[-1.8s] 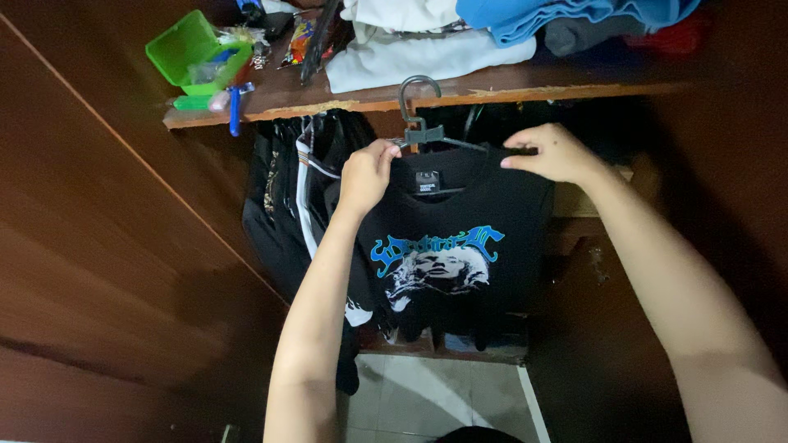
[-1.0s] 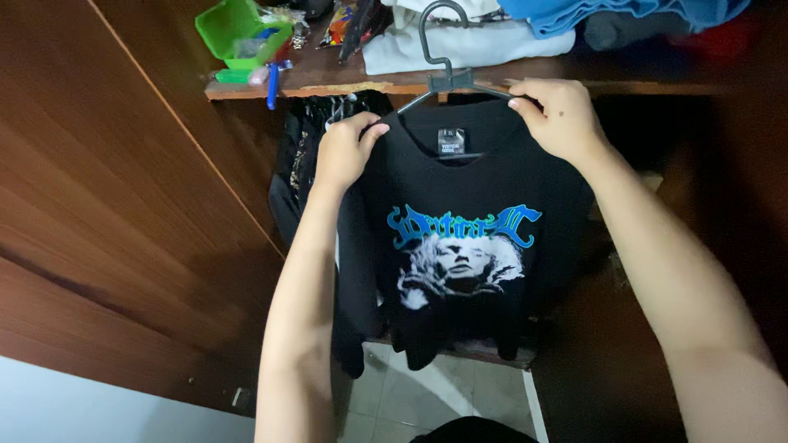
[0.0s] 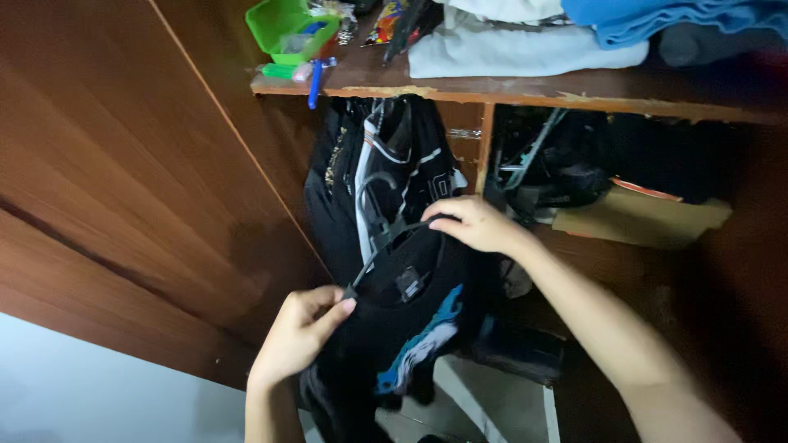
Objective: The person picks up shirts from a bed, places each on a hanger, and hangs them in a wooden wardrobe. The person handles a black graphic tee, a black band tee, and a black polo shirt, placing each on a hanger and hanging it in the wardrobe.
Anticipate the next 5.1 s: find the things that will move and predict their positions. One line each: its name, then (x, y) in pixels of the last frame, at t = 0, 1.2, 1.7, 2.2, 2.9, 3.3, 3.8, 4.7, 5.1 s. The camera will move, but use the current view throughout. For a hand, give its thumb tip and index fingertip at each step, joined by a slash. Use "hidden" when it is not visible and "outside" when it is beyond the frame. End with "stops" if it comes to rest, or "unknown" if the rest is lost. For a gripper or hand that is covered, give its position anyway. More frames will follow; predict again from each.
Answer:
black band tee with blue lettering and white face print: (406, 332) (373, 164) (375, 165) (370, 163) (394, 162) (383, 168) (363, 157) (335, 133) (335, 133)
black plastic hanger: (392, 231) (354, 85) (354, 86) (339, 73) (339, 73) (339, 73) (339, 73) hidden hidden
left hand: (353, 301)/(342, 312) (393, 135)/(391, 143) (387, 131)/(385, 140) (387, 152)/(372, 139) (416, 218)/(419, 200) (402, 232)/(399, 208) (408, 219)/(397, 211) (316, 194)/(317, 183) (284, 230)/(282, 221)
right hand: (434, 225)/(428, 219) (403, 116)/(414, 106) (388, 117)/(400, 108) (390, 130)/(401, 118) (441, 167)/(461, 178) (418, 155)/(417, 163) (403, 133)/(404, 140) (411, 161)/(396, 161) (373, 172)/(357, 175)

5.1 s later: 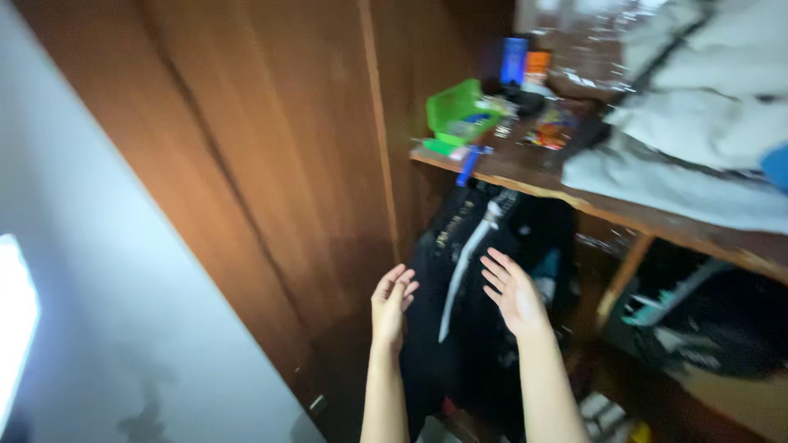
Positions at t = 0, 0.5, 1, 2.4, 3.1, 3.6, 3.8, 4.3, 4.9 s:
left hand: (401, 279)/(401, 267) (249, 327)/(246, 315) outside unknown
right hand: (508, 259)/(489, 251) (347, 257)/(330, 258) (60, 397)/(9, 431) unknown

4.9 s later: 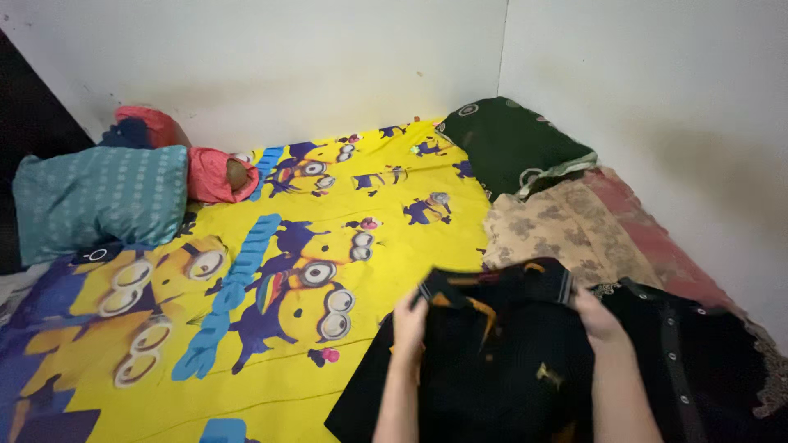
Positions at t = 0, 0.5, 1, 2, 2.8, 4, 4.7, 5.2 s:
black polo shirt with orange collar trim: (499, 363) (526, 258) outside hidden hidden hidden hidden hidden
left hand: (429, 298)/(433, 287) (410, 180)/(417, 174) outside unknown
right hand: (555, 290)/(545, 278) (648, 134)/(629, 144) outside unknown

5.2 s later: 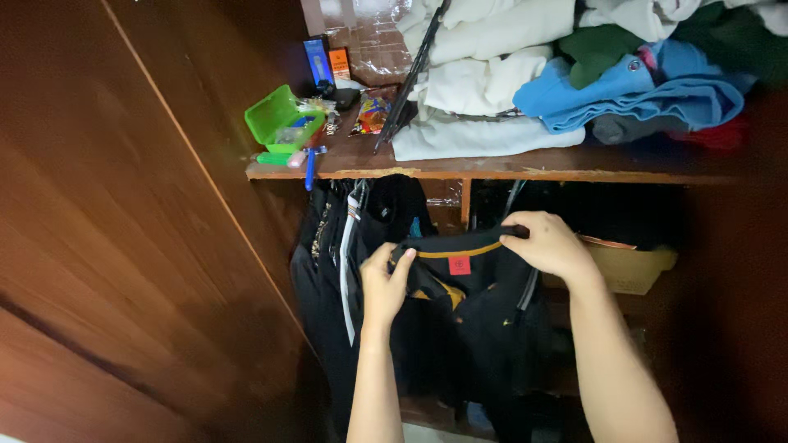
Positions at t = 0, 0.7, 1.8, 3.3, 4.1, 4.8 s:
black polo shirt with orange collar trim: (468, 326) (453, 290) (443, 297) (446, 349) (461, 345) (450, 342)
black plastic hanger: (412, 76) (409, 54) (390, 66) (493, 205) (543, 224) (488, 252)
left hand: (414, 251)/(407, 254) (426, 245)/(421, 250) (416, 249)/(414, 256) (447, 244)/(455, 244) (415, 242)/(428, 241) (385, 227)/(406, 222)
right hand: (501, 238)/(503, 225) (380, 92)/(389, 83) (397, 76)/(409, 75) (532, 248)/(527, 224) (552, 242)/(543, 265) (495, 269)/(497, 276)

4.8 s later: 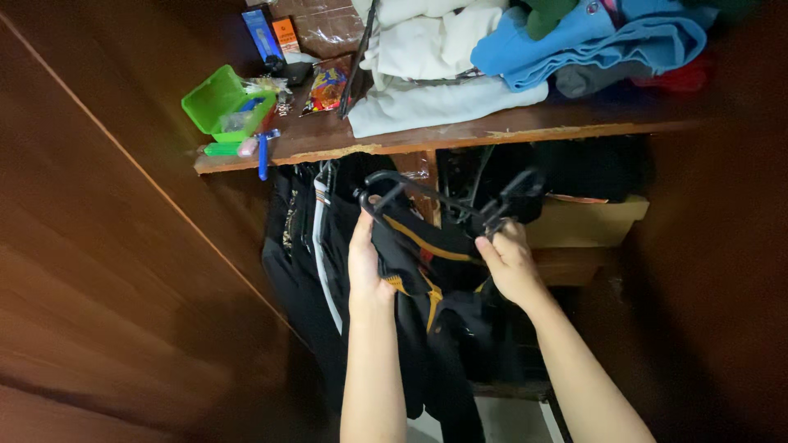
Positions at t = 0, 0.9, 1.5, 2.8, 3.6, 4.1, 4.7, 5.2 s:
black polo shirt with orange collar trim: (446, 314) (460, 297) (488, 310) (484, 313) (466, 283) (458, 300) (495, 312) (497, 306)
black plastic hanger: (474, 219) (489, 137) (526, 147) (538, 132) (453, 121) (465, 141) (514, 137) (533, 124)
left hand: (366, 203)/(387, 196) (375, 219)/(362, 208) (456, 268)/(451, 260) (456, 257)/(459, 255) (424, 181)/(421, 173) (420, 228)/(414, 220) (482, 273)/(464, 219) (405, 249)/(420, 226)
right hand: (483, 235)/(486, 242) (506, 162)/(507, 191) (532, 166)/(521, 193) (544, 150)/(536, 181) (442, 183)/(441, 174) (481, 201)/(472, 195) (515, 190)/(511, 203) (542, 146)/(528, 171)

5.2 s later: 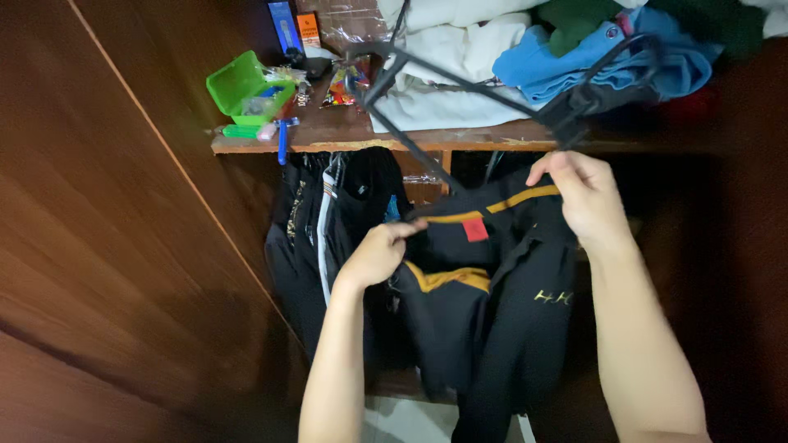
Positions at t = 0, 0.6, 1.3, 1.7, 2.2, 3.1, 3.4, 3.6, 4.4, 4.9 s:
black polo shirt with orange collar trim: (492, 308) (436, 283) (455, 292) (461, 293) (459, 298) (445, 300) (451, 298) (461, 299) (428, 306) (420, 295)
black plastic hanger: (542, 135) (504, 181) (469, 177) (470, 172) (467, 176) (447, 193) (448, 201) (447, 203) (452, 209) (440, 205)
left hand: (408, 247)/(424, 226) (372, 168)/(387, 150) (392, 181)/(392, 175) (426, 195)/(417, 175) (397, 198)/(383, 188) (388, 211)/(383, 207) (397, 210)/(397, 203) (406, 206)/(407, 189) (531, 240)/(521, 240) (469, 286)/(469, 284)
right hand: (549, 157)/(533, 180) (517, 202)/(519, 202) (480, 192)/(491, 196) (484, 189)/(493, 199) (500, 195)/(497, 176) (456, 145)/(452, 135) (457, 151)/(455, 144) (454, 152)/(453, 145) (456, 156)/(459, 151) (455, 149)/(462, 144)

